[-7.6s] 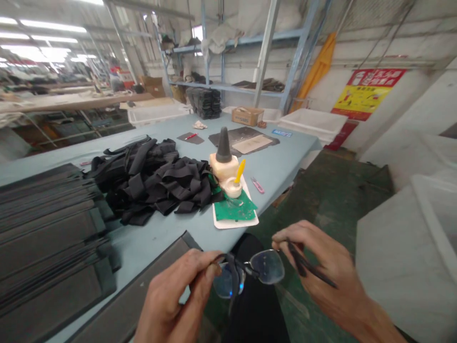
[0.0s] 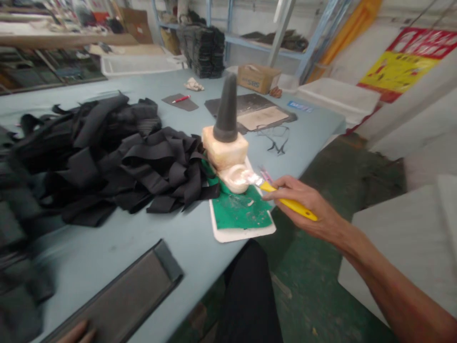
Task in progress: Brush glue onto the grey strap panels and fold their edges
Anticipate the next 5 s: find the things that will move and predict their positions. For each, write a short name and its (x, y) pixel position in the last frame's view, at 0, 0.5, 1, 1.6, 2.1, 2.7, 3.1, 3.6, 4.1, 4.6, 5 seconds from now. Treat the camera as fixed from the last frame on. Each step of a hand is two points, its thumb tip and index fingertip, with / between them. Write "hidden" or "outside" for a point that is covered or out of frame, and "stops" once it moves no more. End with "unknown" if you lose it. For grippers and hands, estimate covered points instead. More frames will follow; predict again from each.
yellow-handled glue brush: (281, 196) (283, 253) outside outside outside outside outside outside outside outside outside
right hand: (281, 200)/(266, 199) (296, 258)/(279, 242) outside outside outside outside outside outside outside outside outside

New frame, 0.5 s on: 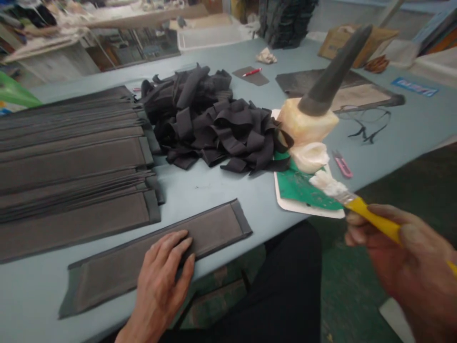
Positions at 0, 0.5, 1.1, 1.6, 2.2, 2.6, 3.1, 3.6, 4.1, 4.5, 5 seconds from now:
grey strap panel: (157, 257) (140, 275) (157, 286) (143, 298) (125, 304) (132, 299) (132, 297) (136, 293) (147, 278) (141, 275) (127, 291)
yellow-handled glue brush: (375, 219) (238, 258) (252, 283) (206, 316) (174, 311) (178, 306) (186, 295) (184, 309) (204, 298) (217, 288) (200, 310)
left hand: (188, 254)/(192, 241) (189, 313)/(200, 308) (214, 292)/(214, 293) (185, 326)/(195, 301) (154, 332)/(168, 309) (150, 324)/(171, 298) (149, 321)/(167, 300) (145, 327)/(164, 296) (154, 303)/(165, 276) (141, 296)/(155, 265) (162, 328)/(172, 273)
right hand: (396, 223)/(370, 210) (250, 257)/(245, 259) (265, 279)/(258, 282) (225, 311)/(215, 307) (182, 318)/(186, 301) (201, 321)/(184, 308) (208, 311)/(187, 308) (200, 323)/(197, 314) (213, 314)/(211, 300) (224, 305)/(222, 297) (210, 323)/(213, 315)

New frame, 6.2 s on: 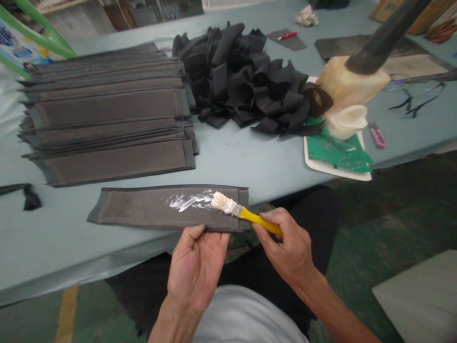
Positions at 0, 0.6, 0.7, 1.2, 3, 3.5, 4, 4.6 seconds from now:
grey strap panel: (171, 208) (169, 207) (169, 205) (177, 200) hidden hidden hidden (181, 200)
yellow-handled glue brush: (248, 215) (255, 220) (253, 225) (258, 226) (327, 177) (305, 160) (253, 165) (146, 198)
right hand: (258, 223)/(260, 221) (263, 226)/(264, 232) (263, 233)/(264, 239) (263, 231)/(265, 232) (349, 165)/(328, 174) (307, 148)/(300, 159) (244, 154)/(250, 169) (138, 184)/(150, 198)

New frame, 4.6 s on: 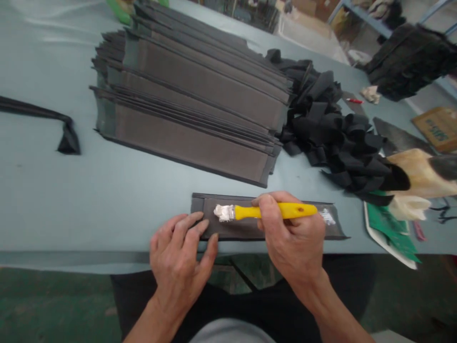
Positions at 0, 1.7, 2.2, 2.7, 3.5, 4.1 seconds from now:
grey strap panel: (263, 218) hidden hidden (261, 214) (273, 222) (264, 218)
yellow-handled glue brush: (263, 212) (345, 228) (433, 234) (416, 240) (295, 217) (348, 248)
right hand: (265, 194)/(254, 210) (367, 213)/(344, 225) (453, 222)/(413, 226) (418, 228)/(391, 233) (305, 201)/(290, 213) (392, 239)/(353, 241)

